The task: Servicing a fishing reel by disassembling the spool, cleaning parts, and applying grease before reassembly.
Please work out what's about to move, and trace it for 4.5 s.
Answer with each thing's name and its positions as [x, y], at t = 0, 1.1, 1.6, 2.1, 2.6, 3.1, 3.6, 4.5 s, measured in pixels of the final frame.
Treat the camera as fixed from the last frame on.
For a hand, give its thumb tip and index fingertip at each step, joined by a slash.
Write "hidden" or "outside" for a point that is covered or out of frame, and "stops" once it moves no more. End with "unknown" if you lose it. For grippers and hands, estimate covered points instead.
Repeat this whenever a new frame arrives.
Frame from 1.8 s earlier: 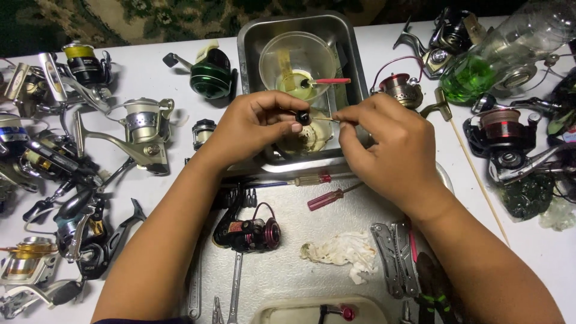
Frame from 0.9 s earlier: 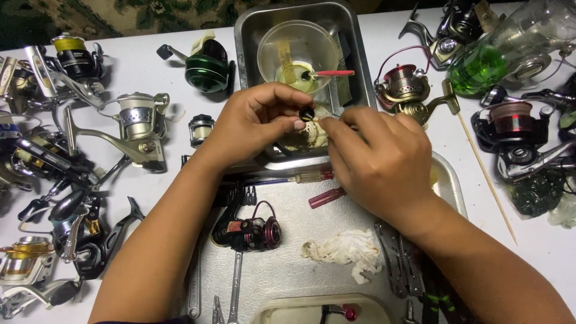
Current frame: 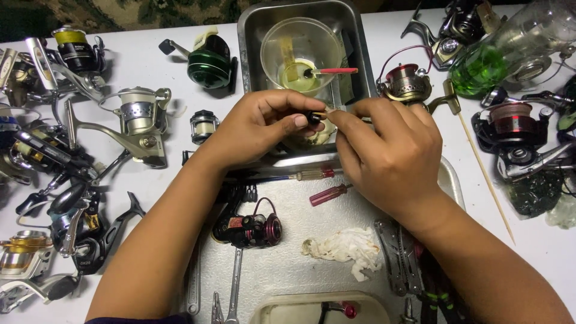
small black reel cap: [312, 118] [313, 119] [313, 117] [313, 113] [309, 119] [312, 123] [304, 109] [289, 99]
short thin wooden stick: [328, 114] [324, 118] [320, 118] [323, 117] [317, 120] [324, 120] [334, 104] [349, 108]
left hand: [308, 122]/[322, 106] [307, 121]/[325, 106] [308, 119]/[325, 104] [307, 118]/[322, 99] [304, 120]/[325, 108] [306, 122]/[327, 111] [304, 117]/[314, 98] [292, 108]/[307, 88]
right hand: [347, 116]/[333, 114] [348, 119]/[340, 116] [344, 120]/[335, 118] [348, 117]/[336, 111] [357, 117]/[333, 116] [345, 114]/[337, 115] [356, 107]/[346, 98] [359, 111]/[357, 107]

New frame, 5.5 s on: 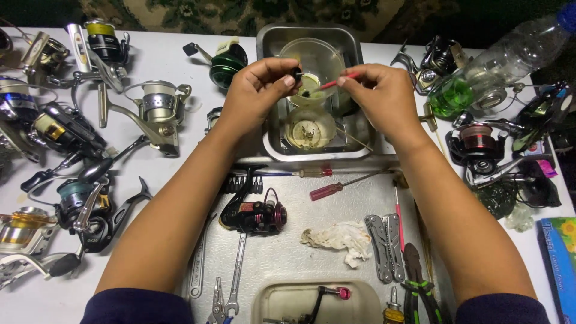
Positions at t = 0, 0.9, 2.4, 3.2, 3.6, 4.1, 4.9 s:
small black reel cap: [296, 74] [310, 59] [308, 111] stops
small red-handled brush: [333, 84] [378, 50] [368, 112] [368, 105] [356, 111] [357, 110] [373, 99]
left hand: [293, 82]/[297, 65] [308, 63]/[311, 50] [305, 114]/[309, 104] stops
right hand: [340, 79]/[341, 75] [381, 48]/[398, 45] [362, 115]/[372, 113] [364, 105]/[375, 100] [355, 109]/[363, 104] [358, 107]/[367, 103] [368, 99]/[381, 94]

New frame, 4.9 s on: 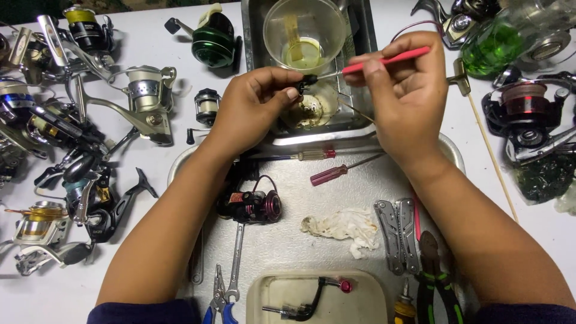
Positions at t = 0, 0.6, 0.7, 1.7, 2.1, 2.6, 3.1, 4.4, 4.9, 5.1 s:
short thin wooden stick: [356, 111] [356, 111] [356, 111] [356, 111] [356, 111] [356, 111] [356, 111] [356, 111] [339, 121] [341, 108]
small red-handled brush: [364, 66] [351, 81] [353, 85] [373, 78] [368, 81] [376, 81] [355, 92] [328, 27] [320, 47] [320, 47]
right hand: [363, 65]/[378, 58] [353, 83]/[364, 77] [354, 86]/[366, 81] [376, 82]/[396, 75] [367, 85]/[383, 77] [375, 85]/[394, 76] [356, 98]/[366, 91] [332, 28]/[339, 25] [354, 123]/[351, 111] [361, 113]/[351, 110]

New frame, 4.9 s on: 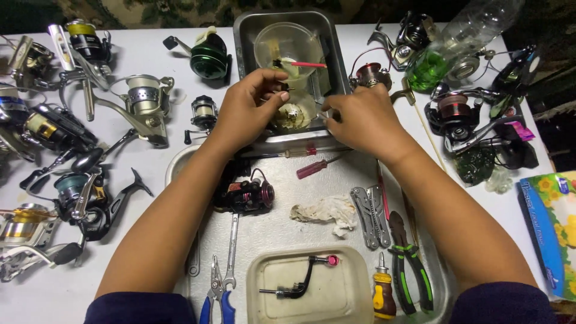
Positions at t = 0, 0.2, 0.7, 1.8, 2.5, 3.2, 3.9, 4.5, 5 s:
short thin wooden stick: [323, 116] [325, 105] [347, 70] [342, 83] [337, 87] [330, 91] [334, 78] stops
left hand: [288, 98]/[287, 79] [286, 92]/[289, 78] [280, 83]/[280, 69] [283, 92]/[286, 74] [287, 95]/[288, 78] [286, 93]/[289, 81] [285, 92]/[284, 73] [285, 94]/[282, 72] [285, 94]/[279, 71]
right hand: [333, 122]/[330, 113] [338, 114]/[330, 112] [343, 77]/[337, 65] [328, 85]/[323, 83] [330, 87]/[323, 87] [323, 95]/[318, 95] [345, 76]/[335, 77] [350, 73]/[342, 72] [348, 74]/[340, 74]

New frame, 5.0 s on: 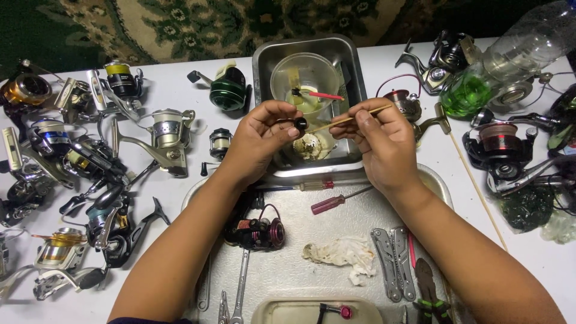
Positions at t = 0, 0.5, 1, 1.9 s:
short thin wooden stick: [348, 119] [352, 117] [344, 120] [329, 146]
left hand: [296, 132]/[292, 107] [299, 134]/[290, 102] [300, 136]/[288, 95] [297, 137]/[303, 121]
right hand: [364, 112]/[355, 112] [368, 112]/[360, 110] [356, 116]/[348, 113] [380, 137]/[373, 127]

